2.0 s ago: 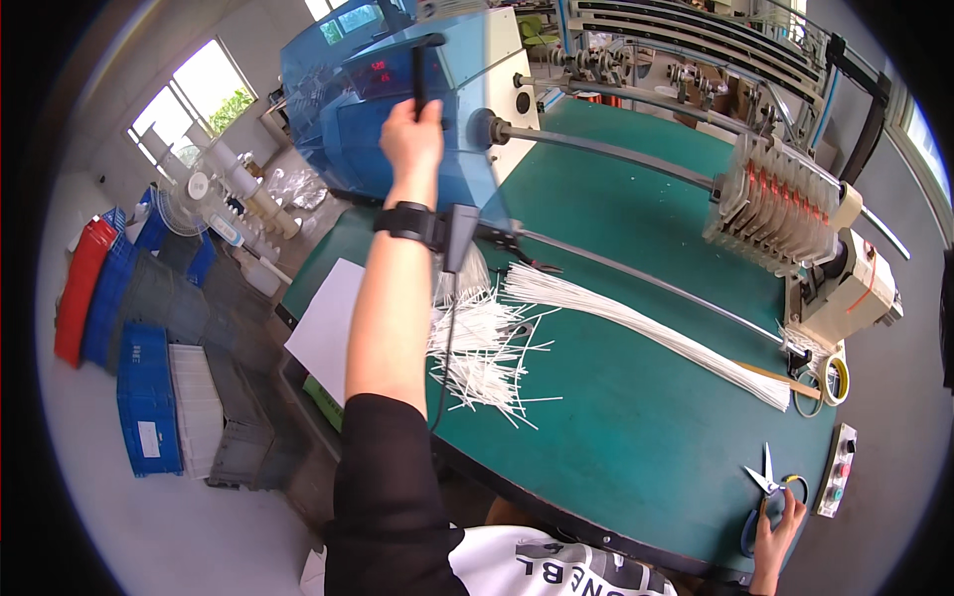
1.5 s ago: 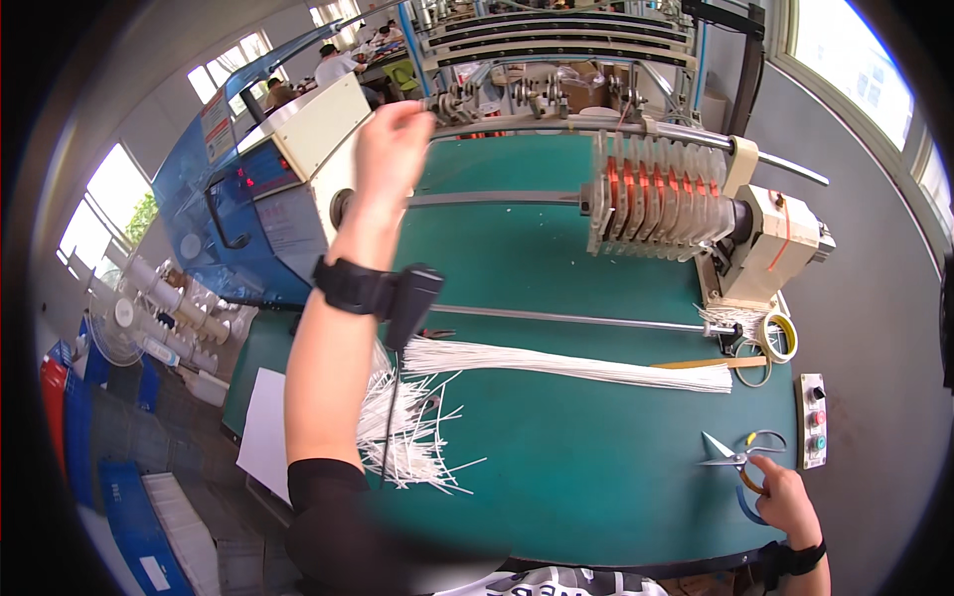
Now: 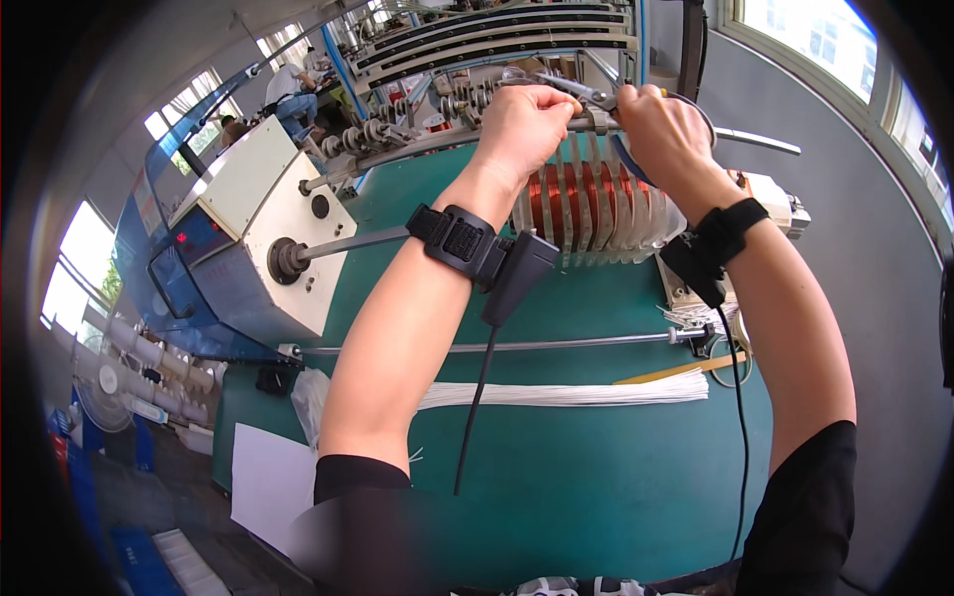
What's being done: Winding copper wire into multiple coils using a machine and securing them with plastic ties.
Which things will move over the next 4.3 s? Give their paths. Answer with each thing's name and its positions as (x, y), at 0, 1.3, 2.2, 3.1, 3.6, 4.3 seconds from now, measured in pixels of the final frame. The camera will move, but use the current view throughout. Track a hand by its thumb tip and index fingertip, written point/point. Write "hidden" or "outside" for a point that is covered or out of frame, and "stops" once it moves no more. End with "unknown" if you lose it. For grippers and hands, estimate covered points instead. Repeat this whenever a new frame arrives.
large scissors with blue and yellow handles: (608, 104) (734, 487) stops
small metal thread snips: hidden (392, 464) (604, 484) stops
long yellow flat stick: (683, 370) (683, 370) (683, 370) (676, 363) (684, 373) (814, 385)
left hand: (560, 104)/(567, 107) (421, 516)/(420, 502) (472, 436)/(473, 423) (519, 231)/(520, 224) (526, 274)/(529, 272) (493, 288)/(505, 272)
right hand: (642, 117)/(643, 107) (406, 432)/(402, 423) (658, 461)/(675, 443) (688, 364)/(687, 361) (686, 374)/(685, 374) (839, 331)/(833, 293)

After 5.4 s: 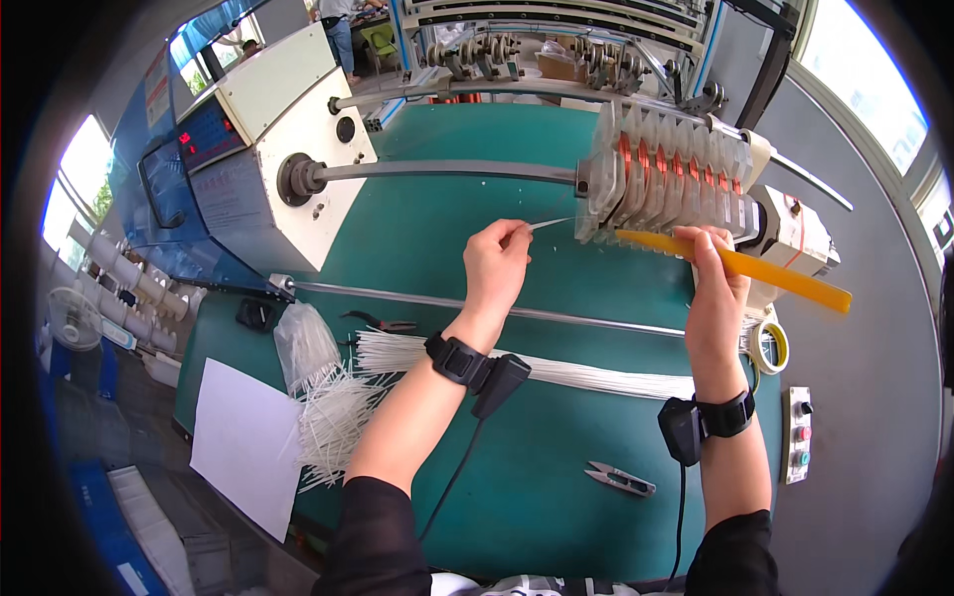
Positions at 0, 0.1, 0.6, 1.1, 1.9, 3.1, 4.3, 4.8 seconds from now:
long yellow flat stick: (733, 264) (734, 264) (734, 260) (764, 327) (694, 306) (687, 319) (677, 313) (712, 322)
thin white plastic tie: (549, 223) (548, 224) (548, 220) (554, 193) (635, 210) (631, 212) (638, 210) (630, 213)
left hand: (525, 226)/(532, 230) (526, 227)/(530, 226) (514, 220)/(523, 228) (509, 187)/(512, 188) (667, 241)/(669, 231) (654, 242)/(657, 233) (657, 240)/(674, 233) (672, 245)/(669, 232)
right hand: (697, 237)/(676, 237) (699, 235)/(677, 236) (704, 233)/(679, 233) (721, 280)/(720, 263) (653, 256)/(656, 241) (660, 264)/(662, 248) (656, 254)/(655, 242) (679, 272)/(683, 257)

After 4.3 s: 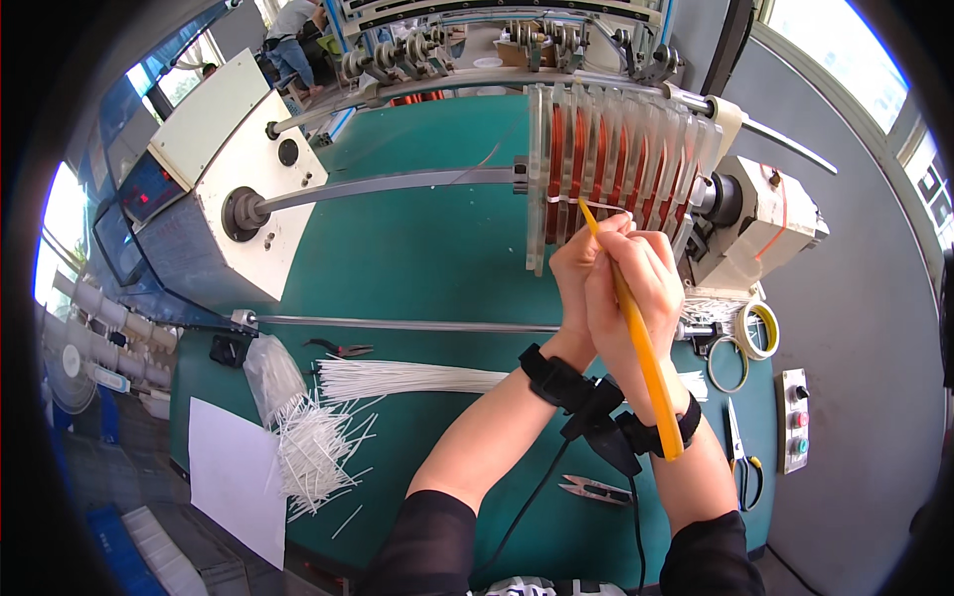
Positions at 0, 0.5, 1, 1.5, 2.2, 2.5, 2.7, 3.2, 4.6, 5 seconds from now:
long yellow flat stick: (635, 323) (679, 330) (649, 327) (743, 376) (764, 299) (758, 289) (738, 328) (687, 338) (736, 347) (716, 335)
left hand: (612, 234)/(632, 223) (635, 235)/(632, 220) (610, 251)/(606, 235) (610, 250)/(599, 232) (612, 234)/(615, 198) (620, 253)/(648, 167) unknown
right hand: (609, 253)/(607, 239) (640, 270)/(642, 252) (623, 259)/(625, 249) (719, 324)/(723, 309) (737, 258)/(726, 242) (741, 254)/(724, 239) (707, 288)/(703, 276) (671, 280)/(677, 265) (714, 288)/(721, 275) (691, 266)/(697, 256)

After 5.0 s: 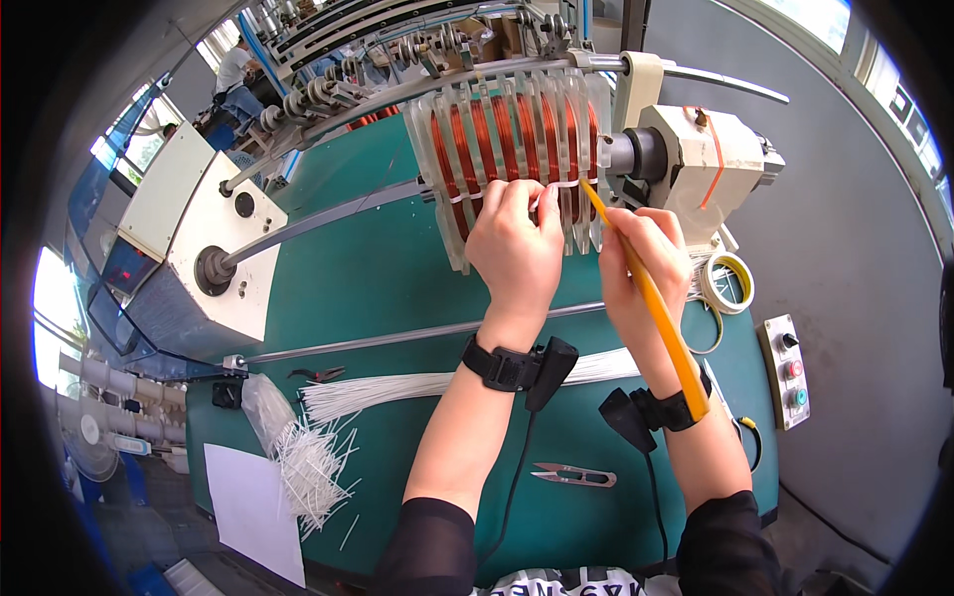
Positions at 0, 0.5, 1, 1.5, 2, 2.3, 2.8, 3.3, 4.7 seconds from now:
long yellow flat stick: (653, 298) (635, 299) (636, 304) (619, 304) (612, 301) (619, 304) (640, 289) (627, 293) (736, 384)
left hand: (548, 189)/(538, 199) (527, 190)/(516, 198) (522, 191)/(512, 198) (526, 191)/(519, 194) (510, 198)/(498, 193) (524, 224)/(518, 207) (548, 234)/(541, 209) (516, 236)/(519, 212) (540, 247)/(520, 201)
right hand: (611, 232)/(613, 220) (595, 238)/(594, 224) (587, 241)/(586, 226) (576, 238)/(574, 221) (561, 237)/(560, 221) (568, 244)/(566, 230) (577, 235)/(579, 221) (571, 237)/(569, 222) (588, 480)/(588, 461)

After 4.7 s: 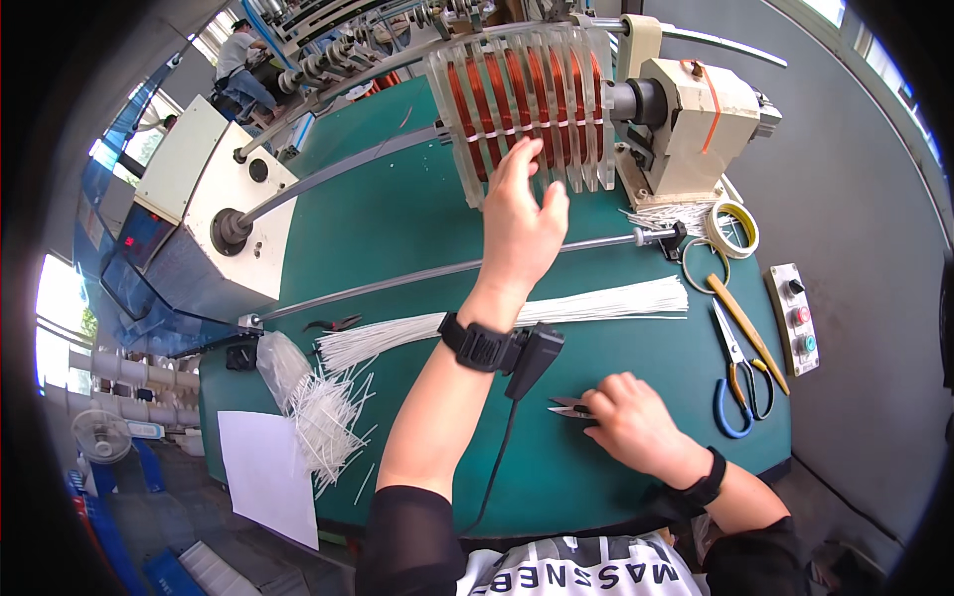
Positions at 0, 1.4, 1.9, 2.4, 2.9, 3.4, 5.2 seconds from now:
small metal thread snips: (583, 410) (615, 163) (611, 176) (584, 168) (571, 182) (539, 182) hidden
metal shaft with multi-plate coil former: (522, 116) (534, 115) (533, 114) (536, 113) (540, 112) (541, 110) (565, 263)
left hand: (551, 184)/(532, 142) (488, 207)/(470, 191) (487, 207)/(470, 190) (489, 208)/(472, 189) (490, 208)/(472, 191) (491, 208)/(471, 191) (397, 252)/(373, 267)
right hand: (604, 420)/(604, 399) (603, 132)/(598, 152) (596, 138)/(592, 157) (570, 136)/(565, 156) (549, 141)/(544, 163) (519, 148)/(515, 169) (671, 284)/(654, 226)

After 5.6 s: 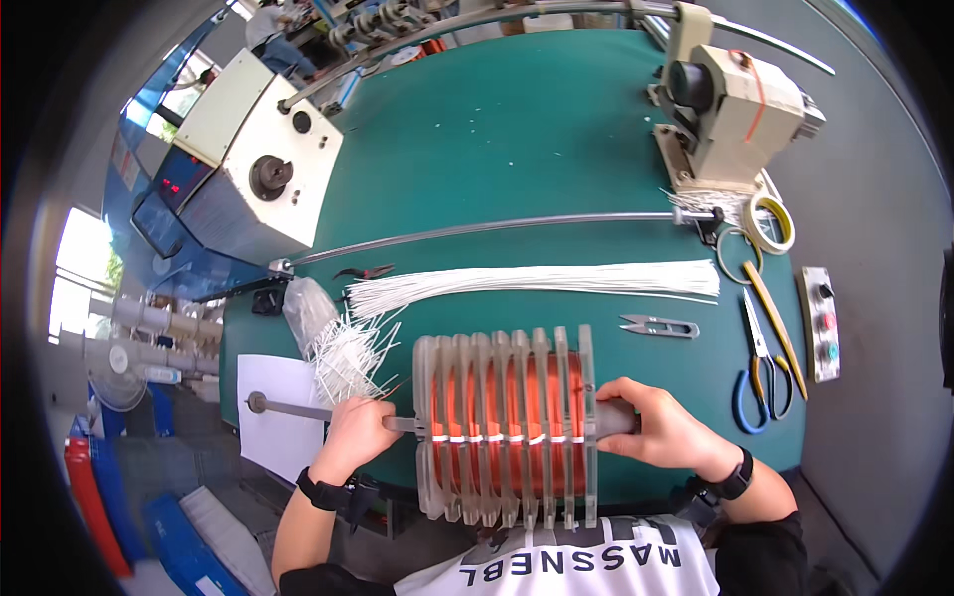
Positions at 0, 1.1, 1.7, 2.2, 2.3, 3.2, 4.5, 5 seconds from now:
metal shaft with multi-plate coil former: (504, 429) (510, 420) (511, 438) (498, 433) (497, 433) (534, 400) (509, 433) (502, 427)
cylindrical metal collar: (614, 419) (730, 307) stops
translucent plastic divider plate: (587, 426) (603, 452) (606, 484) (681, 457) stops
translucent plastic divider plate: hidden hidden hidden (558, 470) (551, 483) (724, 523) stops
translucent plastic divider plate: hidden hidden hidden hidden hidden (596, 395) (596, 425) (702, 424)
copper wire coil: hidden hidden hidden (579, 434) (608, 415) (642, 445) stops
left hand: (396, 428)/(385, 426) (596, 408)/(578, 393) (581, 415)/(582, 410) (575, 455)/(567, 422) (557, 448)/(559, 413) (314, 378)/(318, 396) (573, 454)/(575, 419) (553, 447)/(550, 422)
right hand: (608, 438)/(606, 396) (606, 465)/(620, 416) (593, 471)/(612, 427) (656, 467)/(664, 438) (623, 468)/(641, 423) (427, 480)/(447, 453) (593, 480)/(612, 441) (602, 482)/(634, 435)

